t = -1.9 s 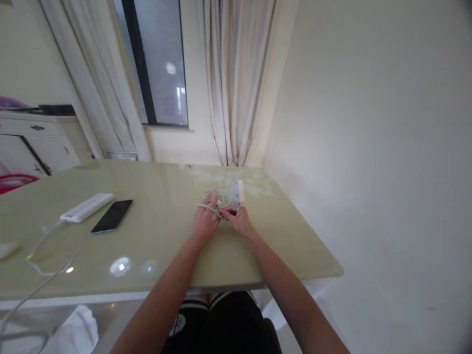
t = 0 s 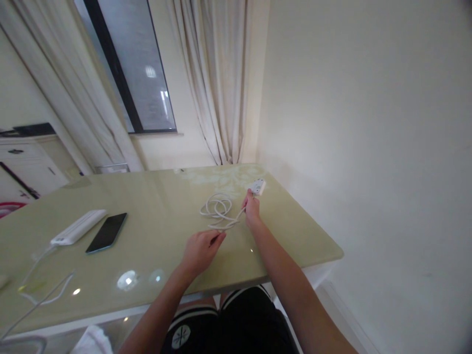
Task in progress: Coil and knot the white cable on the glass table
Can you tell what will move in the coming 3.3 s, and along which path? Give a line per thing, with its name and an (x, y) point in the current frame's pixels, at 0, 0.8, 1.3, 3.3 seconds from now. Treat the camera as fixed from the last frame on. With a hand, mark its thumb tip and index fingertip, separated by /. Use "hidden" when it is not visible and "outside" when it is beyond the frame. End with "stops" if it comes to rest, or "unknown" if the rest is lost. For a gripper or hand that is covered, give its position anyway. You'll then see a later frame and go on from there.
white power strip with cable and plug: (229, 206) (217, 214) (216, 214) (163, 204)
left hand: (225, 232)/(221, 243) (197, 216)/(199, 230) (196, 211)/(191, 216) (224, 202)/(227, 206)
right hand: (248, 189)/(245, 204) (230, 200)/(235, 210) (231, 205)/(237, 209) unknown

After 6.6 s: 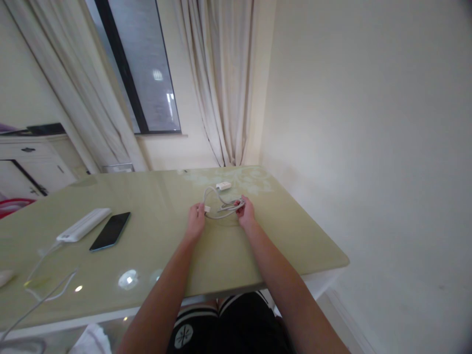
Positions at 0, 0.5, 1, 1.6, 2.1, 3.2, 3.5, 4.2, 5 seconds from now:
white power strip with cable and plug: (222, 203) (222, 204) (220, 210) (233, 206) (230, 207) (223, 211) (224, 210) (222, 209) (216, 209)
left hand: (203, 204)/(204, 206) (215, 210)/(209, 205) (207, 203)/(204, 206) (219, 215)/(219, 212) (204, 203)/(205, 208) (198, 208)/(202, 203) (202, 208)/(208, 204) (219, 211)/(219, 207) (213, 208)/(202, 201)

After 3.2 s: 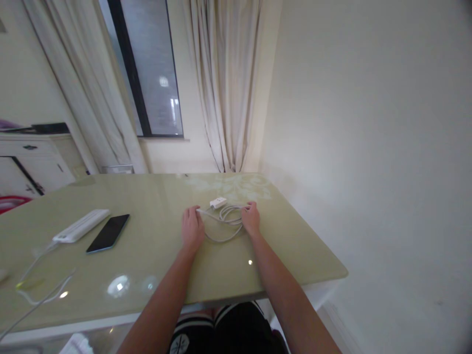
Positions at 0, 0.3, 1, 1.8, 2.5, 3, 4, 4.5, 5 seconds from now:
white power strip with cable and plug: (223, 216) (224, 215) (223, 214) (217, 214) (219, 222) (222, 219) (221, 217) (219, 219) (237, 226)
left hand: (198, 212)/(202, 207) (203, 213)/(208, 209) (219, 216)/(219, 212) (213, 213)/(203, 205) (211, 214)/(208, 208) (219, 217)/(218, 210) (209, 214)/(208, 212) (214, 211)/(212, 212) (215, 212)/(213, 215)
right hand: (243, 208)/(246, 203) (239, 205)/(242, 201) (227, 207)/(226, 197) (217, 219)/(210, 207) (222, 205)/(219, 211) (226, 206)/(226, 208) (258, 192)/(254, 196) (343, 165)/(326, 168) (380, 142)/(352, 136)

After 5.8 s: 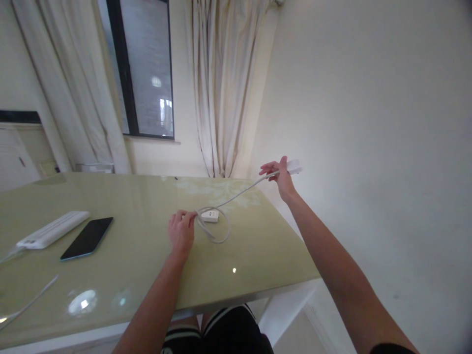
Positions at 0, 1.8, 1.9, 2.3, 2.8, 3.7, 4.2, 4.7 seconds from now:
white power strip with cable and plug: (215, 216) (209, 223) (209, 223) (205, 235) (204, 239) (195, 245) (193, 247) (191, 251)
right hand: (286, 155)/(263, 169) (240, 206)/(232, 212) (236, 208)/(229, 212) (218, 218)/(213, 222) (222, 214)/(219, 219) (208, 227)/(203, 231) (216, 224)/(214, 225) (195, 248)/(204, 217)

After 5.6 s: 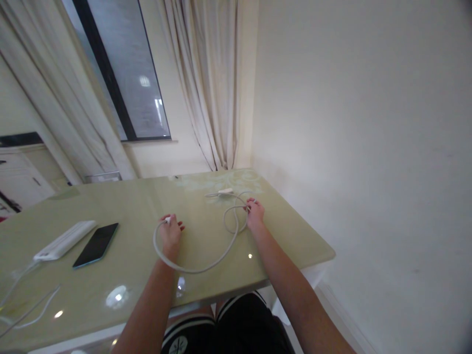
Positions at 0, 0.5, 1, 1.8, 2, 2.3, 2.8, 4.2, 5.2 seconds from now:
white power strip with cable and plug: (221, 226) (231, 218) (235, 213) (224, 210) (224, 207) (222, 202) (215, 206) (222, 203) (225, 201)
left hand: (174, 215)/(172, 214) (182, 219)/(174, 208) (212, 239)/(214, 226) (211, 223)/(201, 231) (220, 227)/(218, 228) (220, 237)/(224, 226) (184, 210)/(190, 219) (217, 224)/(209, 240) (220, 237)/(216, 233)
right hand: (247, 203)/(249, 201) (261, 200)/(266, 199) (253, 197)/(256, 196) (236, 202)/(238, 202) (223, 209)/(223, 207) (214, 220)/(207, 211) (215, 217)/(219, 221) (245, 197)/(251, 196) (249, 196)/(265, 187)

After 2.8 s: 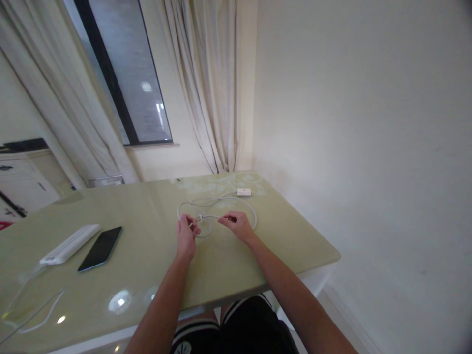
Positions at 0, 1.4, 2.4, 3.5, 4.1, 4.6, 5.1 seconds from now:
white power strip with cable and plug: (218, 208) (224, 205) (228, 203) (231, 204) (228, 207) (231, 210) (238, 208)
left hand: (188, 213)/(193, 221) (221, 226)/(212, 243) (223, 240)/(219, 236) (209, 240)/(224, 236) (179, 222)/(173, 215) (184, 218)/(178, 236) (191, 223)/(185, 242)
right hand: (218, 219)/(222, 223) (248, 198)/(253, 197) (251, 198)/(267, 189) (246, 200)/(252, 192) (274, 205)/(285, 202) (243, 202)/(245, 194) (220, 217)/(222, 217)

